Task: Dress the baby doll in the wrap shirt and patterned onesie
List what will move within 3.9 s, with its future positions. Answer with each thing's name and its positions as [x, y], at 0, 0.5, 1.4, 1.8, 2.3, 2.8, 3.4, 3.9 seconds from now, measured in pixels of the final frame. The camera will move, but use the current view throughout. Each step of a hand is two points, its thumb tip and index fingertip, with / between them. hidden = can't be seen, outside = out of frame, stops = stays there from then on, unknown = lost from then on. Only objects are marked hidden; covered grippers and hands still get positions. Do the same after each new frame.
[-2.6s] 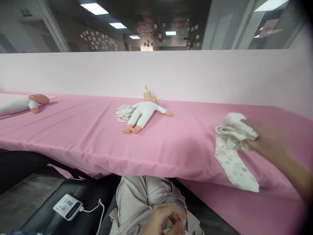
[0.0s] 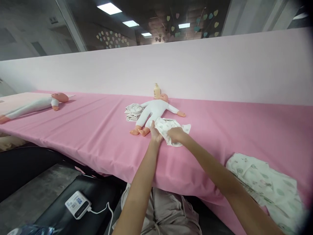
white baby wrap shirt: [170, 129] [182, 126] [190, 138] [192, 143] [174, 127] [165, 173] [187, 146] [188, 133]
left hand: [154, 120]/[164, 117] [175, 122]/[176, 123] [186, 115]/[186, 110] [184, 121]/[190, 117] [138, 102]/[141, 96] [126, 85]/[126, 101] [165, 118]/[163, 120] [166, 111]/[167, 112]
right hand: [172, 142]/[169, 139] [181, 105]/[178, 103] [181, 112]/[177, 113] [183, 112]/[181, 107] [212, 104]/[206, 103] [234, 115]/[233, 108] [204, 124]/[206, 125] [200, 116]/[201, 116]

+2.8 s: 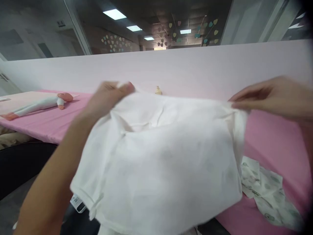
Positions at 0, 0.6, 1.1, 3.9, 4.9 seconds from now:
white baby wrap shirt: [164, 163] [186, 145] [187, 133] [163, 128] [163, 123]
baby doll with white body: [157, 109] [157, 109] [157, 109] [182, 124] [189, 126]
left hand: [134, 87]/[132, 100] [165, 118]/[163, 120] [167, 111]/[167, 113] [183, 128]/[176, 120] [171, 128]/[171, 130]
right hand: [225, 115]/[224, 109] [201, 125]/[204, 126] [198, 117]/[200, 117] [195, 120]/[192, 124] [168, 116]/[171, 113]

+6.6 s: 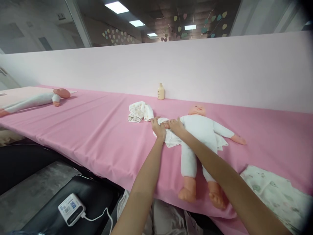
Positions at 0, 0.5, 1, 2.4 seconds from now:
white baby wrap shirt: [171, 137] [176, 136] [169, 132] [174, 131]
baby doll with white body: [199, 133] [198, 132] [197, 133] [192, 136]
left hand: [160, 124]/[160, 118] [166, 124]/[166, 120] [174, 128]/[177, 122] [189, 124]/[188, 112]
right hand: [171, 125]/[169, 123] [194, 128]/[200, 123] [205, 131]/[204, 130] [197, 135]/[198, 132]

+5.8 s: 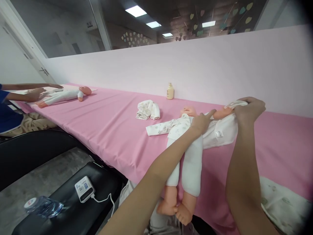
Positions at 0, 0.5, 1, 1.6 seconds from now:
white baby wrap shirt: [215, 132] [206, 132] [204, 133] [193, 135]
baby doll with white body: [190, 140] hidden hidden [183, 140]
right hand: [239, 107]/[237, 100] [202, 115]/[196, 113] [183, 132]/[172, 126] [185, 118]/[188, 121]

